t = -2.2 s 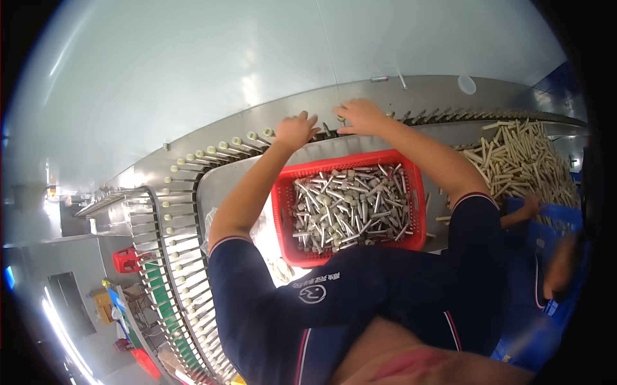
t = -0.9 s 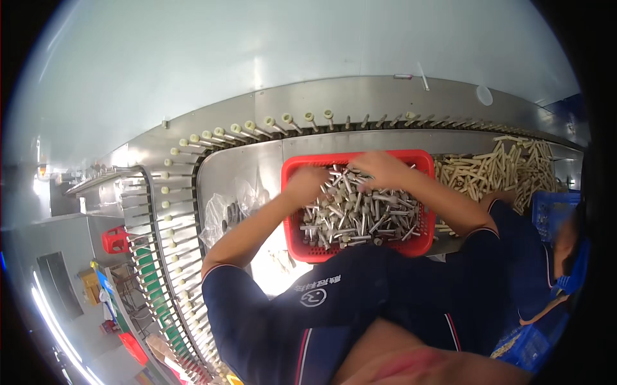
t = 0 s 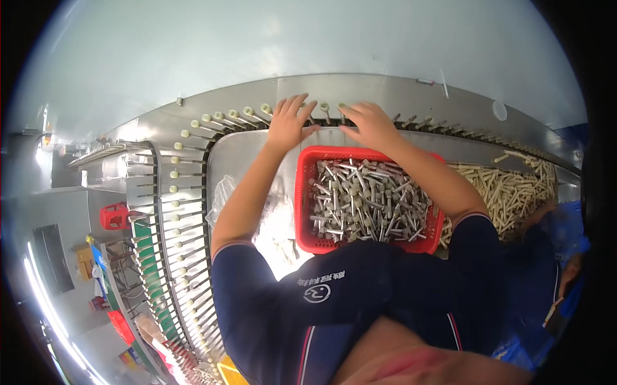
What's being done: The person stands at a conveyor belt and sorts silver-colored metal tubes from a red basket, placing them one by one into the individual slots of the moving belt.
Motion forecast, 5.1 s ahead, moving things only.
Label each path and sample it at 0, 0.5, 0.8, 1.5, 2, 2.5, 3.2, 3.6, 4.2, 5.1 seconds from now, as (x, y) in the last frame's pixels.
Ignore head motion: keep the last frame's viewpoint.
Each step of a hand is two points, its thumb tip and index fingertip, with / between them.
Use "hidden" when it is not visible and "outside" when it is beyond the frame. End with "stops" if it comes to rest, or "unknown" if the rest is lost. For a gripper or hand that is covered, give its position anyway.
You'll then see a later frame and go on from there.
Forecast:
silver tube with beige cap: hidden hidden hidden hidden hidden hidden (345, 116) (311, 109) hidden hidden
left hand: (317, 124)/(314, 105) (327, 176)/(331, 158) (297, 119)/(291, 101) (283, 131)/(275, 110) (303, 144)/(297, 139) (277, 135)/(273, 124) (319, 123)/(322, 108) (293, 137)/(294, 117) (303, 163)/(307, 142) (298, 154)/(301, 150)
right hand: (339, 133)/(341, 115) (354, 178)/(352, 162) (309, 119)/(309, 100) (316, 136)/(314, 115) (307, 99)/(318, 96) (298, 127)/(295, 109) (342, 116)/(340, 108) (320, 137)/(313, 112) (348, 139)/(352, 127) (313, 90)/(325, 85)

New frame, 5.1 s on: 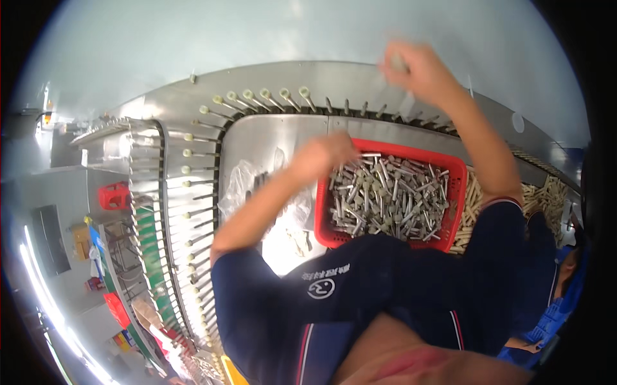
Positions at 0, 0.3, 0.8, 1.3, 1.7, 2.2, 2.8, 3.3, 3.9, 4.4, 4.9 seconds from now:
silver tube with beige cap: (398, 64) (330, 100) hidden hidden hidden hidden hidden hidden hidden hidden hidden
silver tube with beige cap: hidden hidden (358, 71) (326, 101) hidden hidden hidden hidden hidden hidden hidden
silver tube with beige cap: hidden hidden (328, 83) (308, 99) hidden hidden hidden hidden hidden hidden hidden
silver tube with beige cap: hidden hidden hidden hidden hidden hidden (347, 72) (297, 99) hidden hidden hidden
left hand: (347, 157)/(351, 154) (325, 167)/(327, 140) (332, 79)/(323, 75) (315, 130)/(312, 103) (312, 81)/(303, 81) (355, 216)/(363, 194) (318, 86)/(313, 81) (290, 121)/(285, 96) (310, 106)/(305, 103) (285, 116)/(278, 100) (302, 96)/(293, 88)
right hand: (377, 92)/(389, 88) (380, 167)/(376, 143) (354, 69)/(364, 69) (358, 133)/(359, 105) (328, 101)/(336, 93) (395, 189)/(394, 163) (340, 79)/(352, 71) (373, 146)/(365, 124) (367, 106)/(358, 105) (325, 123)/(317, 105) (303, 84)/(315, 80)

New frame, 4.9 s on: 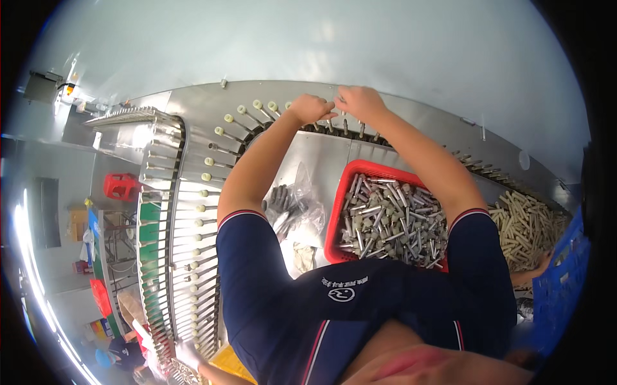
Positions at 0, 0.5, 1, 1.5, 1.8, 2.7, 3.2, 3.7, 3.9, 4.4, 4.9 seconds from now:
silver tube with beige cap: (342, 104) (326, 115) hidden hidden hidden hidden hidden hidden hidden hidden hidden
silver tube with beige cap: hidden hidden hidden (403, 176) (341, 118) hidden hidden hidden hidden hidden hidden
left hand: (333, 115)/(325, 106) (377, 233)/(390, 204) (326, 114)/(317, 106) (378, 224)/(381, 202) (326, 162)/(322, 148) (341, 198)/(340, 172) (334, 106)/(326, 105) (372, 223)/(377, 200) (345, 188)/(341, 162) (331, 94)/(329, 91) (370, 220)/(374, 202)
right hand: (338, 103)/(349, 101) (420, 209)/(419, 192) (337, 124)/(342, 114) (402, 181)/(408, 172) (381, 176)/(376, 149) (416, 195)/(415, 178) (344, 122)/(351, 114) (424, 215)/(413, 195) (416, 187)/(407, 163) (346, 121)/(352, 116) (402, 214)/(396, 192)

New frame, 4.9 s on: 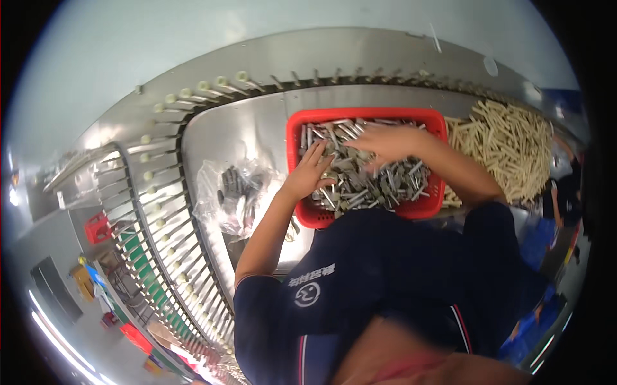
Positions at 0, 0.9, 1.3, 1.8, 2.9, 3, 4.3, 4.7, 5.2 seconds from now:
silver tube with beige cap: hidden hidden hidden hidden (398, 94) (391, 88) (365, 68) hidden hidden
left hand: (331, 176)/(328, 157) (290, 107)/(284, 100) (266, 89)/(258, 69) (339, 125)/(343, 109) (328, 132)/(322, 113) (313, 126)/(305, 107) (343, 72)/(338, 60) (374, 147)/(395, 120) (321, 73)/(316, 60)
right hand: (362, 166)/(347, 142) (328, 72)/(340, 70) (301, 82)/(302, 64) (388, 138)/(387, 132) (382, 95)/(379, 91) (382, 86)/(379, 80) (358, 70)/(370, 65) (402, 132)/(398, 111) (328, 75)/(330, 64)

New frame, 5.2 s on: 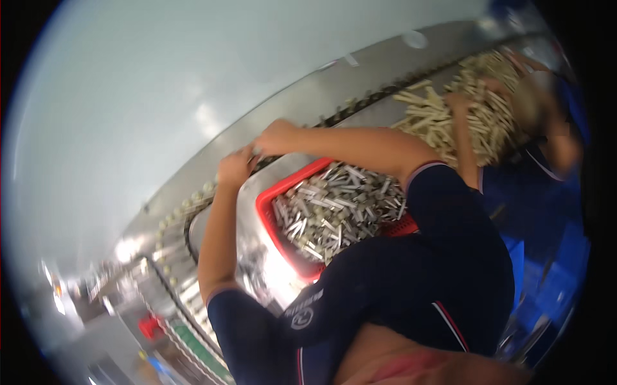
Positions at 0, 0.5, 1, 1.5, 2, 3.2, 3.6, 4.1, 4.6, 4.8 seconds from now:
silver tube with beige cap: hidden hidden hidden hidden hidden hidden (389, 89) (321, 116) hidden hidden
left hand: (258, 157)/(250, 148) (317, 212)/(316, 184) (263, 161)/(246, 138) (267, 163)/(257, 158) (321, 221)/(316, 202) (319, 139)/(313, 111) (346, 123)/(333, 110) (313, 128)/(308, 110) (336, 173)/(330, 145) (292, 145)/(282, 125)
right hand: (262, 157)/(261, 145) (341, 191)/(326, 174) (273, 155)/(258, 139) (298, 139)/(299, 129) (357, 161)/(354, 144) (334, 111)/(329, 95) (376, 112)/(381, 99) (325, 127)/(321, 113) (366, 162)/(353, 153) (319, 130)/(308, 116)

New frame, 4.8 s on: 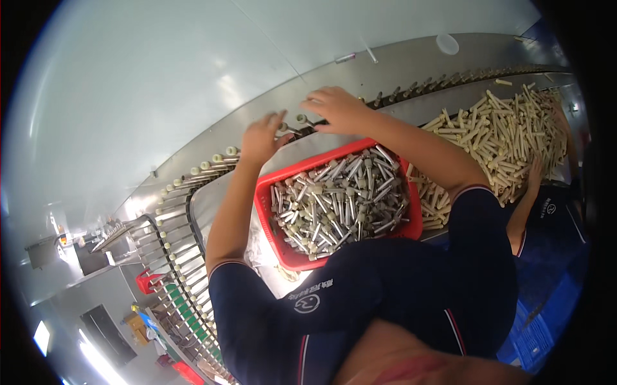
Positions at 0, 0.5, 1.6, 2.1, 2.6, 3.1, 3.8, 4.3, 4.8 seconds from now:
silver tube with beige cap: hidden hidden hidden hidden hidden hidden hidden (371, 106) (378, 94)
left hand: (291, 135)/(284, 114) (327, 194)/(325, 178) (351, 195)/(350, 164) (292, 125)/(284, 125) (325, 172)/(321, 146) (299, 112)/(294, 109) (303, 128)/(292, 118) (301, 132)/(280, 130) (335, 118)/(331, 103)
right hand: (319, 124)/(308, 108) (358, 143)/(360, 128) (371, 191)/(364, 168) (306, 127)/(303, 114) (379, 181)/(358, 156) (321, 106)/(320, 95) (316, 134)/(302, 110) (357, 102)/(365, 99) (368, 80)/(374, 81)

